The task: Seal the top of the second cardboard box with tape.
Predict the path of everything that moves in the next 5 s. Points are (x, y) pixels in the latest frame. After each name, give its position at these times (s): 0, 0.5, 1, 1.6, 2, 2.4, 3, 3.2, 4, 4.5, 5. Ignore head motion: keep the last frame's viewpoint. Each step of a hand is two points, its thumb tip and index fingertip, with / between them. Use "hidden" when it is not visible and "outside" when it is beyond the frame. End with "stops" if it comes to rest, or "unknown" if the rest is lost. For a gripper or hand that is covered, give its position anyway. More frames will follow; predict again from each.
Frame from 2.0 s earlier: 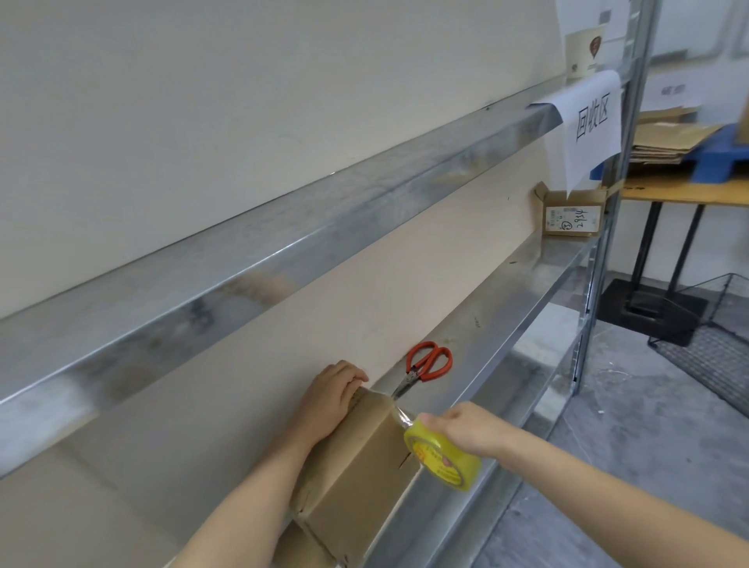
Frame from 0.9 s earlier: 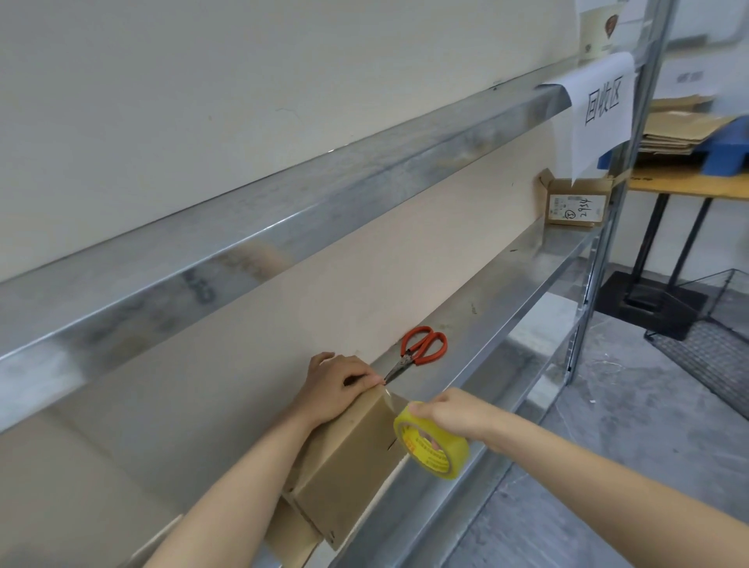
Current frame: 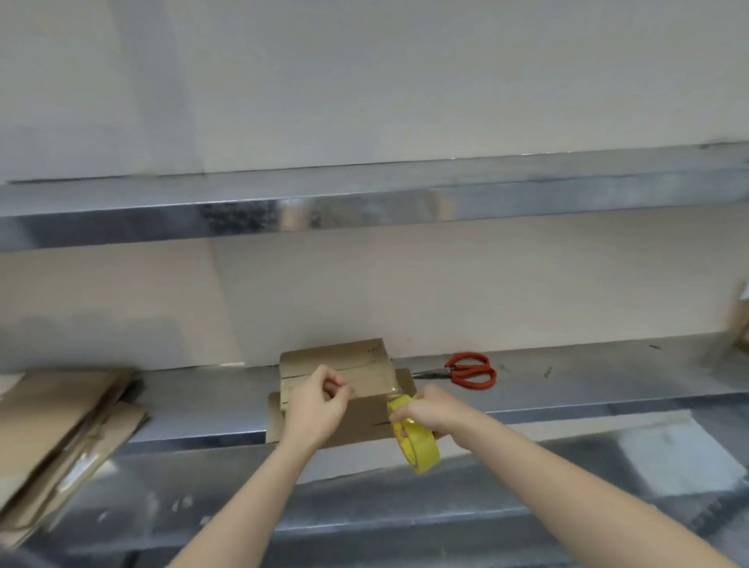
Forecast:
yellow tape roll: (413, 434) (407, 426) (391, 421) (387, 419) (384, 429) (377, 426) (377, 423) (377, 425) (369, 425) (356, 415) (361, 415)
red-handled scissors: (461, 371) (461, 371) (461, 371) (461, 371) (450, 376) (454, 374) (476, 382) (466, 391) (418, 379) (450, 386) (462, 389)
left hand: (347, 387)/(342, 388) (386, 420)/(370, 385) (397, 428)/(379, 392) (399, 418)/(370, 388) (395, 426)/(372, 395) (389, 431)/(371, 390) (388, 431)/(370, 386) (390, 433)/(370, 388) (379, 432)/(369, 385) (365, 431)/(358, 380) (372, 431)/(360, 377)
right hand: (393, 416)/(400, 419) (380, 400)/(388, 411) (364, 388)/(382, 401) (414, 385)/(415, 382) (456, 374)/(449, 365) (450, 374)/(447, 365) (456, 388)/(488, 379) (426, 396)/(466, 396) (370, 388)/(423, 386) (422, 411)/(459, 391) (463, 384)/(469, 382)

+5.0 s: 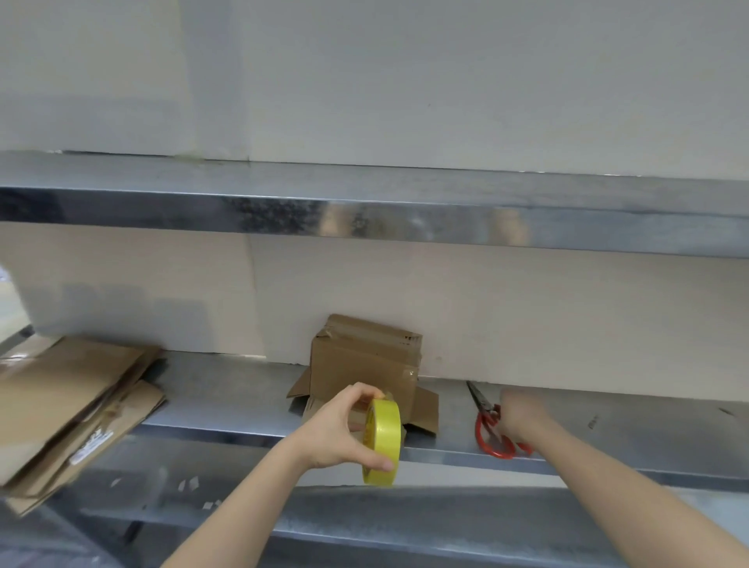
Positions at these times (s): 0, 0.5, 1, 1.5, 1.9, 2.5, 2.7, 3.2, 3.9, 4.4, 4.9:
yellow tape roll: (382, 442) (376, 429) (364, 434) (329, 369) (323, 341) (314, 322) (314, 341) (293, 365) (252, 391) (262, 399) (281, 417)
left hand: (391, 463)/(384, 398) (387, 445)/(370, 388) (378, 449)/(356, 392) (332, 357)/(306, 347) (287, 307)/(291, 314) (301, 284)/(303, 293) (311, 289)/(313, 299) (323, 314)/(315, 321) (321, 306)/(313, 311) (316, 306)/(306, 309) (321, 318)/(313, 322)
right hand: (495, 421)/(502, 419) (414, 377)/(408, 373) (410, 379)/(399, 379) (340, 401)/(348, 390) (331, 371)/(341, 357) (286, 311)/(312, 311) (292, 315)/(310, 315) (284, 343)/(300, 360) (255, 361)/(255, 386) (270, 366)/(269, 389) (286, 388)/(287, 410)

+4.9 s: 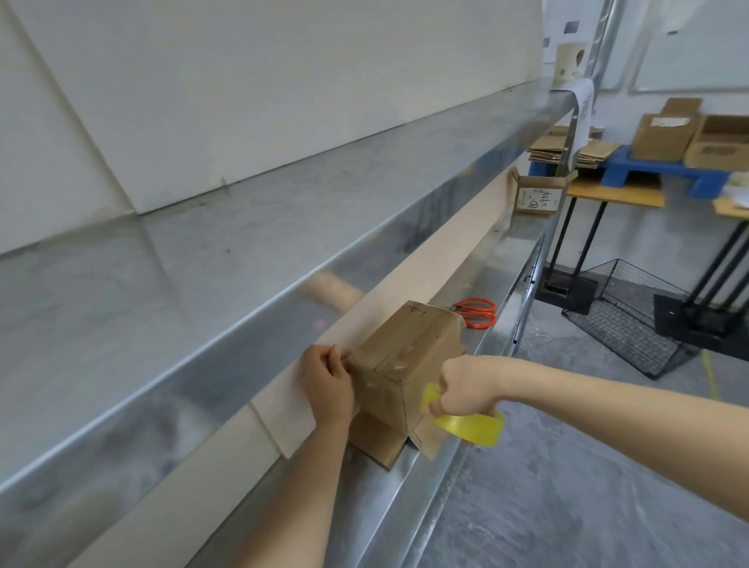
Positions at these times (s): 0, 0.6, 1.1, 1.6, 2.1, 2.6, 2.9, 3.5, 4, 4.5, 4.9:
brown cardboard box with shipping label: (404, 369) (404, 369) (404, 369) (404, 369) (404, 369) (404, 369) (404, 369) (429, 366) (426, 366) (426, 364) (430, 358)
yellow tape roll: (463, 419) (457, 417) (470, 413) (480, 414) (478, 416) (475, 411) (482, 416) (487, 420) (489, 423) (489, 436) (493, 423)
left hand: (333, 348)/(339, 355) (345, 355)/(351, 352) (330, 367)/(335, 365) (380, 371)/(377, 364) (370, 374)/(376, 365) (375, 374)/(374, 357) (379, 372)/(374, 367) (388, 378)/(403, 375) (414, 375)/(420, 363) (413, 378)/(425, 360) (402, 371)/(397, 347)
right hand: (423, 408)/(466, 407) (424, 405)/(460, 406) (433, 395)/(471, 394) (443, 403)/(481, 397) (442, 400)/(477, 401) (442, 397)/(478, 391) (447, 405)/(483, 400) (452, 406)/(485, 405) (454, 407)/(475, 415) (438, 408)/(482, 414) (455, 411)/(491, 414)

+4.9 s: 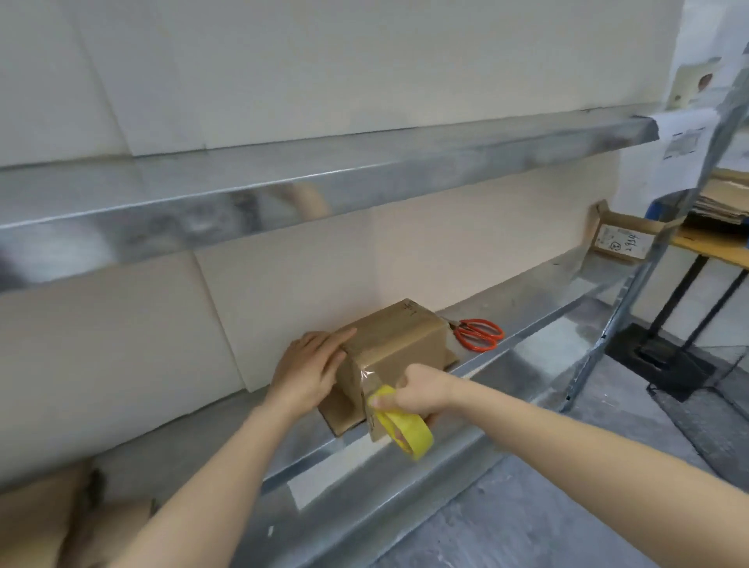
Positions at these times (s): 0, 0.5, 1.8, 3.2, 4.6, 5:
yellow tape roll: (401, 423) (412, 430) (436, 406) (439, 427) (376, 391) (366, 395)
red-handled scissors: (472, 333) (472, 333) (470, 329) (434, 360) (487, 304) (486, 327)
left hand: (344, 351)/(353, 331) (403, 416)/(393, 419) (435, 386)/(396, 382) (444, 397)/(409, 390) (342, 360)/(331, 367) (333, 372)/(323, 376)
right hand: (371, 399)/(401, 414) (393, 421)/(391, 424) (471, 327)/(473, 325) (406, 398)/(431, 361) (480, 313)/(481, 308) (472, 326)/(479, 321)

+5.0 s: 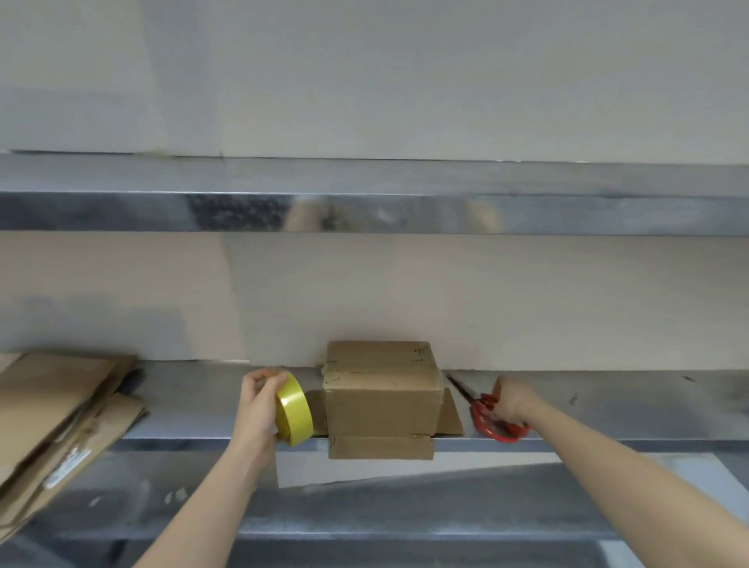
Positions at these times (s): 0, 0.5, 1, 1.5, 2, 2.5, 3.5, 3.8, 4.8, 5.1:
yellow tape roll: (291, 409) (270, 398) (255, 388) (246, 389) (239, 387) (247, 382) (250, 359) stops
left hand: (284, 373)/(277, 372) (254, 381)/(266, 371) (251, 362)/(260, 361) (249, 365)/(254, 364) (242, 368)/(241, 364) (241, 356)/(251, 350) (326, 380)/(326, 368) (324, 376)/(328, 359) (326, 364)/(324, 345) (312, 361)/(312, 376)
right hand: (481, 403)/(497, 403) (392, 333)/(383, 325) (321, 391)/(313, 385) (321, 391)/(316, 389) (317, 392)/(313, 394) (317, 391)/(312, 386) (320, 397)/(327, 356) (343, 397)/(350, 362) (423, 349)/(441, 380) (394, 348)/(417, 369)

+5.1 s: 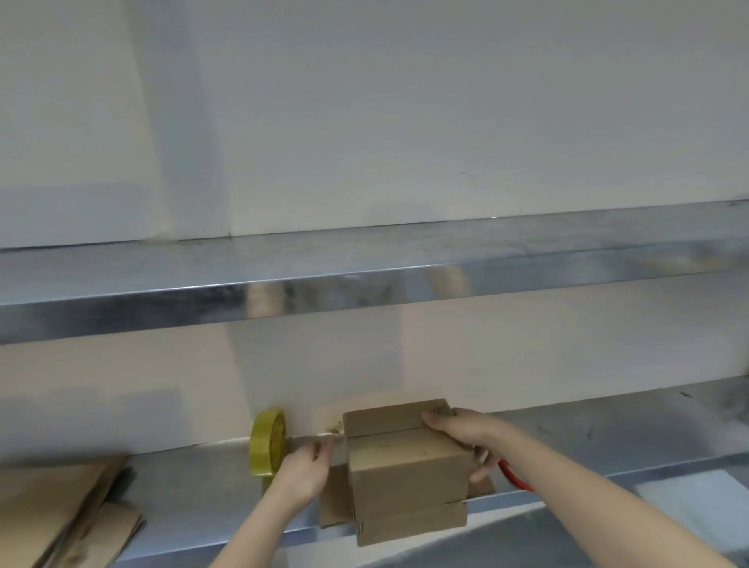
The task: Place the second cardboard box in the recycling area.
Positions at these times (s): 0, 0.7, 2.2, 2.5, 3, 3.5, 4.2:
brown cardboard box with shipping label: (406, 466) (412, 471) (736, 439) outside outside outside hidden
left hand: (331, 433)/(331, 448) (300, 422)/(308, 417) (541, 377)/(516, 342) (671, 377)/(634, 343) (722, 348)/(689, 333) (736, 352)/(689, 324) (536, 541)/(462, 508)
right hand: (417, 408)/(439, 425) (433, 441)/(460, 417) outside outside outside outside (609, 454)/(561, 415)

